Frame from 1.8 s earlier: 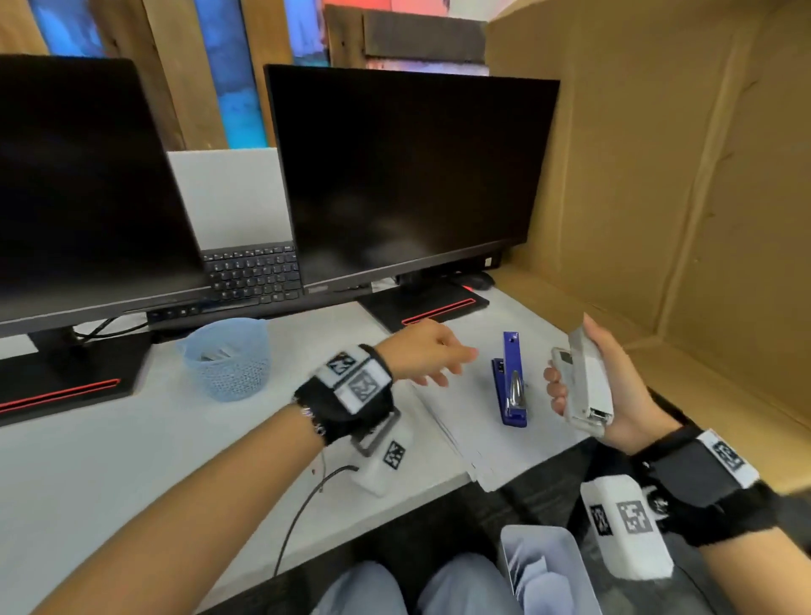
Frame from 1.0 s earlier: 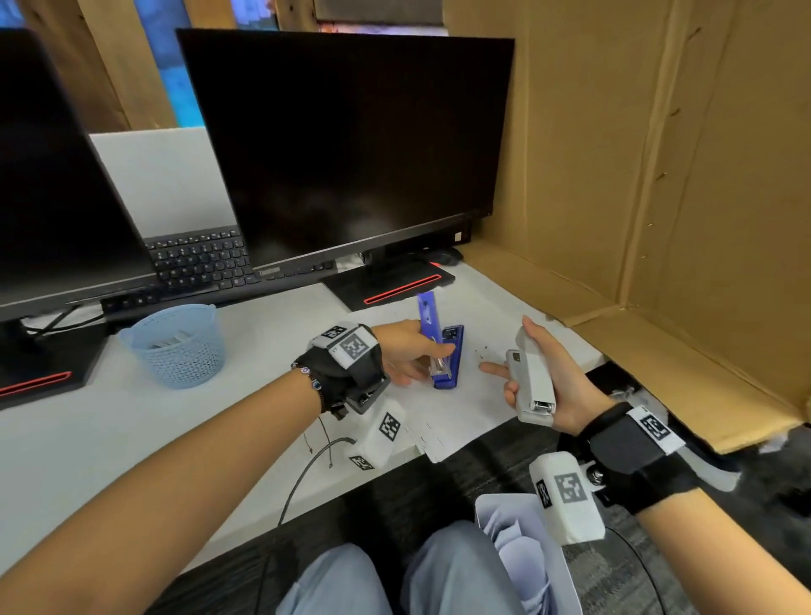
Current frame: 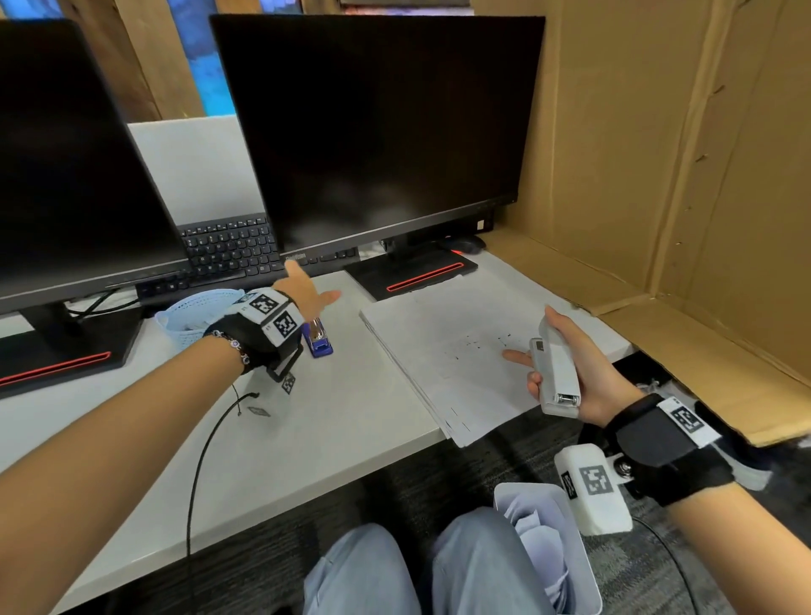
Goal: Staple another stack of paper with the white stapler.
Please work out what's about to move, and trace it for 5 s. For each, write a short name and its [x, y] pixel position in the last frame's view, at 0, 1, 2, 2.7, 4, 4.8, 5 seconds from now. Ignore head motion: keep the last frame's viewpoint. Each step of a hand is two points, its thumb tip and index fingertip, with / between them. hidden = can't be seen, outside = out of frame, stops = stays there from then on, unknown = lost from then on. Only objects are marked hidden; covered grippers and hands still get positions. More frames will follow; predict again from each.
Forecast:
white stapler: [556, 369] [576, 359] [592, 351] [593, 349] [638, 320] [581, 335] [580, 330]
paper stack labeled "Reports": [459, 351] [459, 346] [461, 344] [471, 338] [458, 240] [502, 208] [505, 216]
left hand: [337, 292]/[288, 269] [501, 425]/[455, 392] [483, 437]/[467, 401] [460, 350]/[467, 349] [417, 143]/[425, 140] [473, 27]/[477, 19] [484, 66]/[472, 37]
right hand: [543, 307]/[523, 334] [557, 300]/[541, 330] [575, 288]/[549, 312] [574, 285]/[546, 317] [651, 248]/[581, 265] [543, 330]/[524, 265] [559, 301]/[530, 249]

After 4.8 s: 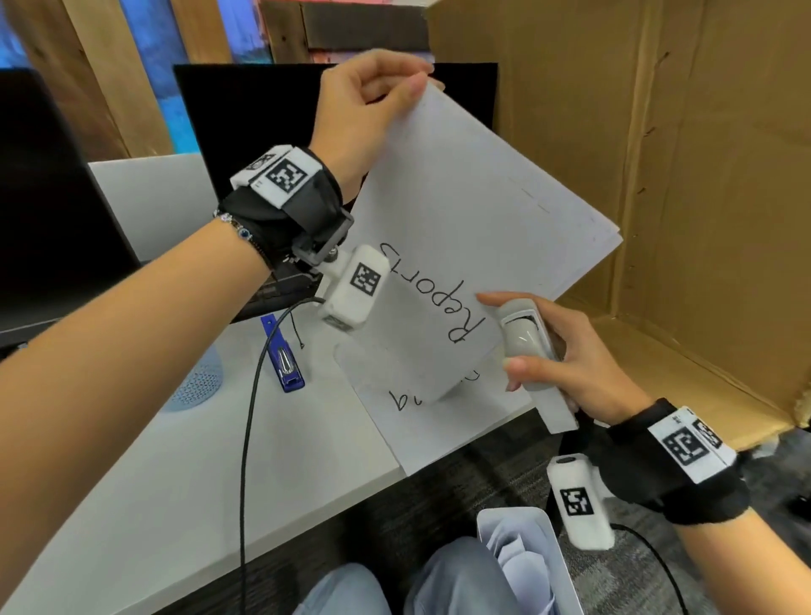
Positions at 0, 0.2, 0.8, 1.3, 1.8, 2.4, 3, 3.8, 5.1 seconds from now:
white stapler: [536, 364] [535, 359] [566, 333] [528, 368] [464, 438] [451, 434] [444, 447] [446, 442] [459, 432]
paper stack labeled "Reports": [463, 241] [465, 249] [473, 249] [434, 354] [403, 331] [413, 340] [424, 342] [427, 337] [421, 334]
left hand: [421, 82]/[424, 74] [434, 115]/[423, 88] [389, 291]/[397, 290] [383, 340]/[388, 332] [357, 312]/[360, 296] [374, 321]/[373, 299] [384, 326]/[382, 303] [386, 328]/[395, 308] [380, 324]/[381, 300]
right hand: [499, 361]/[481, 298] [512, 333]/[487, 281] [584, 266]/[561, 262] [512, 302]/[496, 323] [428, 363]/[397, 415] [438, 353]/[394, 387] [419, 377]/[381, 383] [424, 369]/[384, 379] [433, 359]/[400, 377]

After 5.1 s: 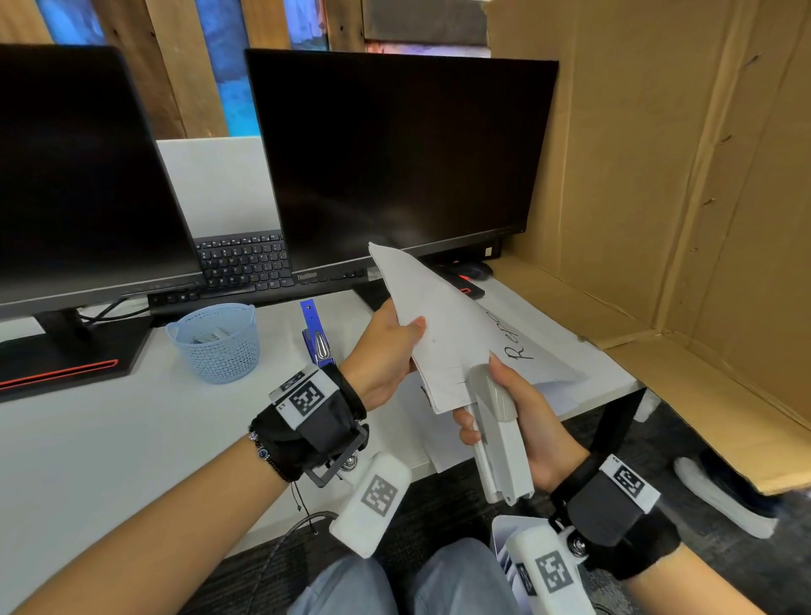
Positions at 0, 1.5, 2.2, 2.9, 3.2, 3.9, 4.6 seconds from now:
paper stack labeled "Reports": [463, 332] [455, 335] [455, 335] [487, 361] [505, 366] [513, 369] [502, 368]
left hand: [422, 318]/[424, 294] [417, 322]/[420, 298] [419, 321]/[423, 296] [501, 381]/[491, 385] [497, 398]/[484, 389] [504, 411]/[497, 396] [427, 360]/[445, 372]
right hand: [479, 357]/[441, 373] [499, 350]/[448, 378] [483, 358]/[451, 380] [475, 364]/[455, 402] [471, 363]/[454, 399] [474, 366]/[464, 368] [471, 365]/[440, 386]

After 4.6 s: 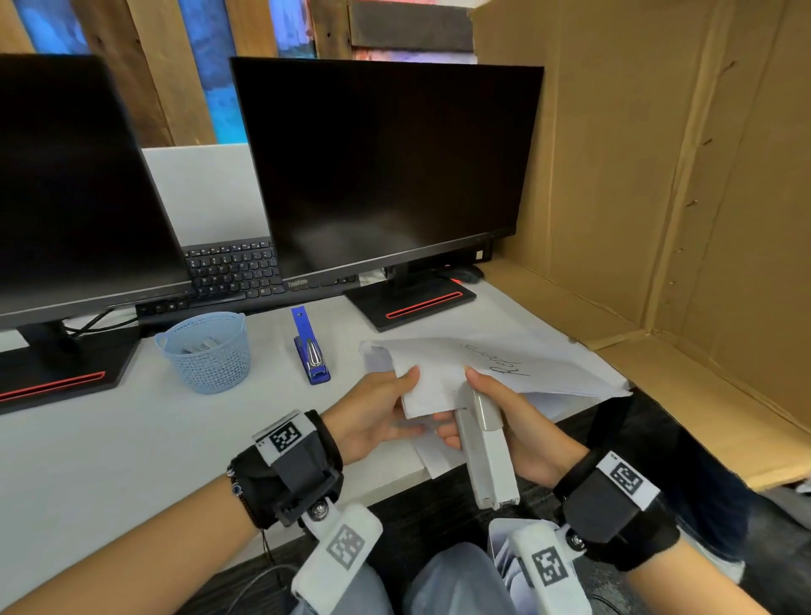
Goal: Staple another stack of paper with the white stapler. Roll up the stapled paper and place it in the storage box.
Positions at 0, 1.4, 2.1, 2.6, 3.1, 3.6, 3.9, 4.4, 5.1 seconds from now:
white stapler: [485, 446] [451, 384] [430, 390] stops
paper stack labeled "Reports": [494, 372] [377, 283] [378, 291] [412, 336] [367, 321] [375, 317] [358, 318] [362, 299] [310, 285]
left hand: [420, 365]/[437, 377] [298, 241]/[318, 238] [302, 240]/[322, 239] [319, 314]/[340, 307] [358, 299]/[335, 271] [347, 282]/[357, 281] [343, 284]/[347, 289] [290, 320]/[293, 319] [151, 259]/[174, 257]
right hand: [464, 369]/[433, 391] [468, 334]/[451, 344] [483, 339]/[472, 335] [497, 332]/[513, 313] [412, 338]/[407, 331] [385, 297]/[387, 289] [362, 305]/[365, 303] [393, 268]/[389, 255] [448, 316]/[432, 313]

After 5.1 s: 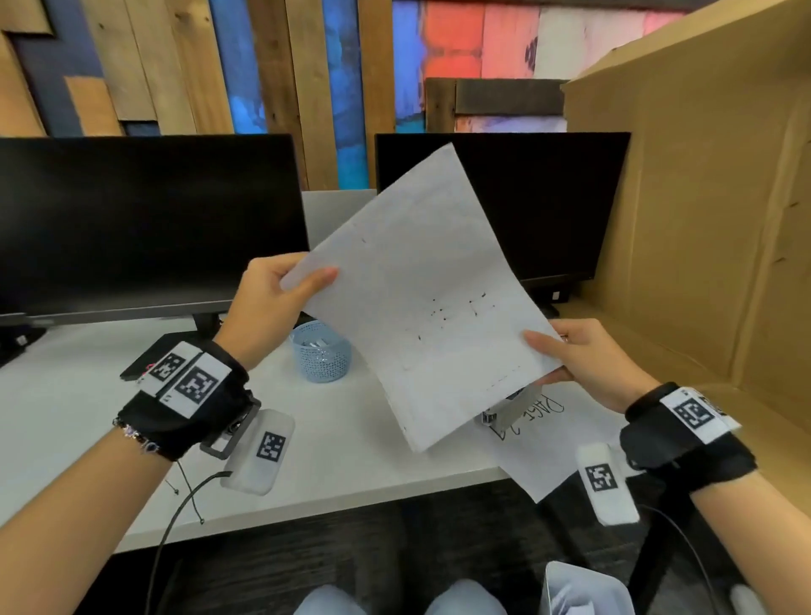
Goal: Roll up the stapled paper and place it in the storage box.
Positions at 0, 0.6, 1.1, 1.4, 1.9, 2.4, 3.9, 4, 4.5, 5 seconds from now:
paper stack labeled "Reports": [424, 298] [418, 408] [411, 344] [408, 354] [436, 383] [485, 377] [611, 611] [602, 612] [572, 614] outside
left hand: [333, 269]/[343, 269] [414, 438]/[426, 319] [415, 341]/[398, 302] [395, 302]/[374, 293] [417, 327]/[428, 325] [462, 352]/[448, 328] [533, 575]/[544, 580] [536, 580]/[544, 581] [529, 597]/[540, 591] [515, 595]/[527, 599]
right hand: [528, 335]/[513, 332] [502, 308]/[478, 309] [495, 325]/[490, 320] [415, 383]/[451, 318] [419, 412]/[412, 380] [497, 443]/[491, 421] [646, 593]/[652, 574] [639, 604]/[642, 590] [583, 573]/[595, 569] outside

